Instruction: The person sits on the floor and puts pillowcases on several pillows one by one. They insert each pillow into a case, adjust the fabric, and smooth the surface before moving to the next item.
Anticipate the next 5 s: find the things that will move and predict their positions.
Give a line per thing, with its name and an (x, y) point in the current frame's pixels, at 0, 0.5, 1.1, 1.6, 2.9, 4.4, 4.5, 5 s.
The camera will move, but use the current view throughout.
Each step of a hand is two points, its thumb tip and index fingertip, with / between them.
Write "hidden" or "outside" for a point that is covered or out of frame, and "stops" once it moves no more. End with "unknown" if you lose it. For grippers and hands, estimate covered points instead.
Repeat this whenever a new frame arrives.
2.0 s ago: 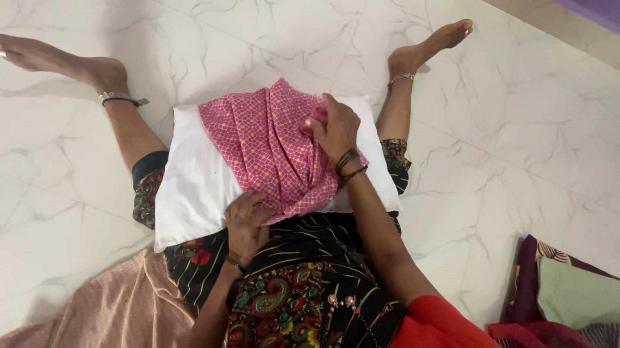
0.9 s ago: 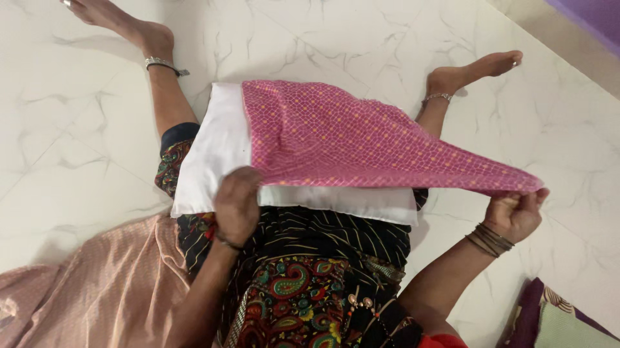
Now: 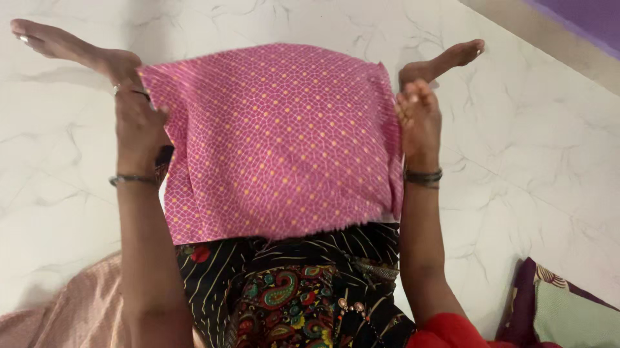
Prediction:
pink patterned pillowcase: (283, 143) (286, 122) (290, 118) (290, 127) (215, 127) (236, 188) (236, 188) (262, 196)
left hand: (166, 112)/(134, 82) (226, 198)/(203, 172) (204, 177)/(212, 169) (118, 181)/(126, 182) (102, 94)/(94, 100) (179, 227)/(175, 221) (175, 232)/(172, 225) (145, 209)/(144, 210)
right hand: (415, 95)/(412, 85) (396, 154)/(402, 139) (426, 126)/(423, 118) (459, 141)/(453, 137) (352, 196)/(357, 187) (360, 220)/(354, 209) (361, 219)/(354, 209) (406, 207)/(400, 208)

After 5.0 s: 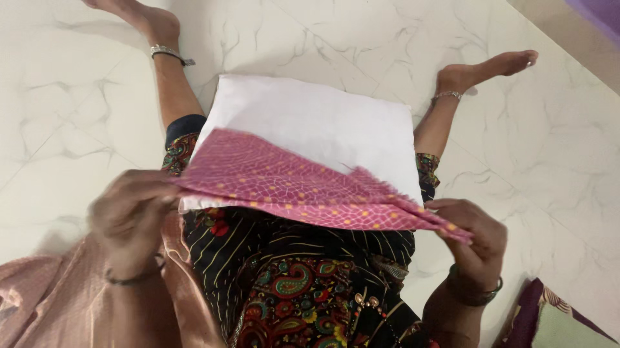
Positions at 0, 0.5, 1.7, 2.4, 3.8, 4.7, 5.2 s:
pink patterned pillowcase: (295, 189) (342, 82) (311, 149) (321, 104) (323, 114) (329, 85) (328, 82)
white pillow: (310, 135) (310, 135) (310, 135) (354, 103) (331, 105) (329, 74) (327, 81)
left hand: (178, 185)/(177, 185) (205, 40)/(200, 21) (264, 113)/(242, 98) (255, 59)/(233, 38) (311, 128)/(299, 102) (261, 101)/(241, 79) (239, 137)/(239, 137)
right hand: (440, 221)/(432, 221) (492, 94)/(496, 83) (361, 127)/(381, 116) (399, 84)/(405, 73) (302, 123)/(309, 100) (384, 121)/(406, 109) (402, 131)/(407, 129)

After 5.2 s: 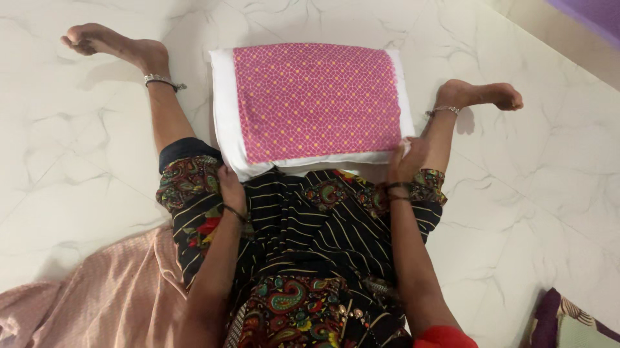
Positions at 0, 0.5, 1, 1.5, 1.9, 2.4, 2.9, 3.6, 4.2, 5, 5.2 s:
pink patterned pillowcase: (318, 102) (332, 93) (326, 94) (311, 103) (314, 109) (315, 103) (316, 107) (317, 116) (328, 121) (608, 231) (581, 256)
white pillow: (310, 106) (323, 101) (318, 104) (303, 117) (308, 120) (308, 114) (310, 116) (312, 127) (322, 137) (577, 235) (552, 255)
left hand: (234, 162)/(235, 161) (277, 185)/(265, 177) (276, 179)/(257, 158) (277, 144)/(256, 121) (282, 156)/(262, 131) (288, 88)/(276, 72) (284, 101)/(263, 79) (263, 216)/(258, 202) (128, 116)/(111, 111) unknown
right hand: (396, 143)/(402, 140) (364, 194)/(376, 193) (382, 150)/(389, 129) (315, 140)/(311, 129) (351, 134)/(367, 113) (339, 89)/(347, 74) (371, 97)/(391, 83) (351, 156)/(362, 160) (358, 145)/(355, 139) (619, 266)/(606, 248) (586, 282)/(571, 276)

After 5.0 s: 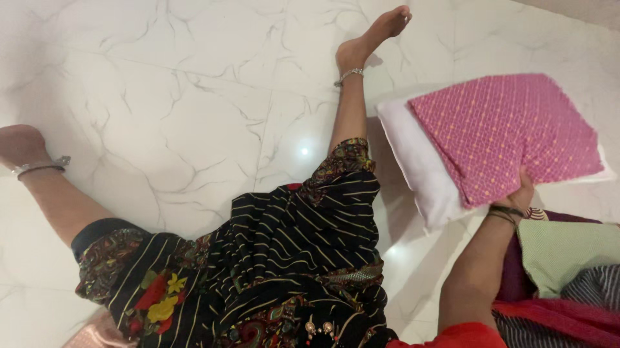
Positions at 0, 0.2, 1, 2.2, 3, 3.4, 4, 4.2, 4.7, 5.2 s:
pink patterned pillowcase: (504, 135) (496, 163) (513, 156) stops
white pillow: (484, 147) (475, 171) (488, 161) stops
peach satin pillowcase: (97, 333) (97, 333) (97, 333) outside (153, 178) (196, 167) (208, 132) (201, 128) (192, 129) (178, 121)
right hand: (526, 158)/(513, 146) (510, 180)/(500, 179) (422, 151)/(464, 145) (309, 162)/(307, 154) (267, 181)/(252, 166) (285, 196)/(272, 191) (307, 138)/(316, 131) (280, 173)/(288, 161) (261, 118)/(258, 120) (251, 169)/(246, 166)

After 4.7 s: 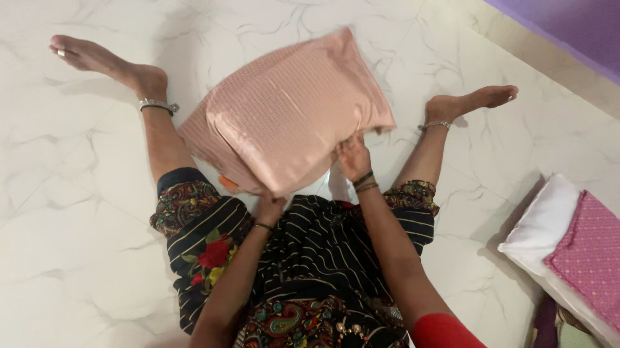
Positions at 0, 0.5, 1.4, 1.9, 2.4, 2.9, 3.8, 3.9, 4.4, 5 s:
peach satin pillowcase: (291, 114) (284, 103) (289, 102) (292, 96) (301, 105) (298, 96) (285, 112) (279, 112) (278, 114) (299, 161)
purple and gold floral pillow: hidden hidden hidden (293, 162) (334, 163) (317, 161) (286, 185) (270, 185) (269, 189) (262, 229)
left hand: (287, 194)/(277, 188) (257, 181)/(254, 177) (227, 142)/(226, 136) (242, 156)/(228, 126) (256, 181)/(254, 158) (219, 131)/(221, 134) (260, 184)/(269, 182) (240, 191)/(256, 183) (294, 191)/(297, 188) (269, 282)/(269, 262)
right hand: (357, 126)/(351, 127) (328, 166)/(325, 162) (337, 167)/(332, 160) (341, 146)/(338, 128) (292, 171)/(287, 177) (313, 166)/(310, 181) (316, 202)/(311, 205) (341, 186)/(336, 187) (331, 172)/(320, 175) (332, 144)/(333, 115)

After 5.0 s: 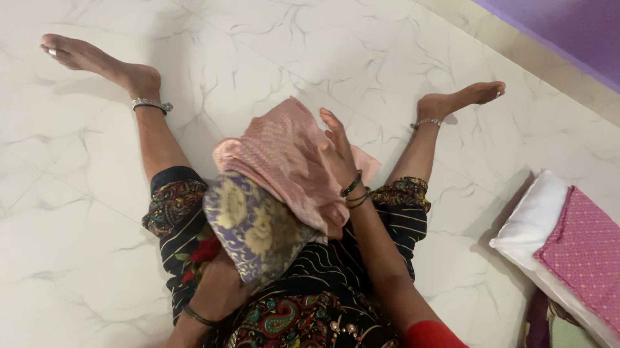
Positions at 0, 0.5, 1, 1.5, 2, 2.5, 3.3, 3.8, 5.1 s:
peach satin pillowcase: (291, 159) (344, 175) (327, 173) (314, 168) (385, 168) (487, 143) (317, 118) (299, 148) (313, 188)
purple and gold floral pillow: (254, 224) (287, 217) (243, 215) (228, 198) (238, 196) (257, 141) (251, 151) (265, 108) (265, 108)
left hand: (261, 276)/(260, 257) (263, 290)/(267, 273) (218, 245)/(225, 238) (175, 222)/(188, 210) (158, 224)/(174, 212) (210, 171)/(218, 167) (235, 172)/(221, 162) (253, 181)/(219, 160) (160, 295)/(166, 289)
right hand: (321, 140)/(323, 113) (359, 116)/(356, 116) (370, 149)/(369, 151) (357, 186)/(354, 168) (492, 149)/(486, 140) (616, 131)/(614, 116) (284, 152)/(275, 119) (316, 201)/(315, 194) (476, 123)/(492, 127)

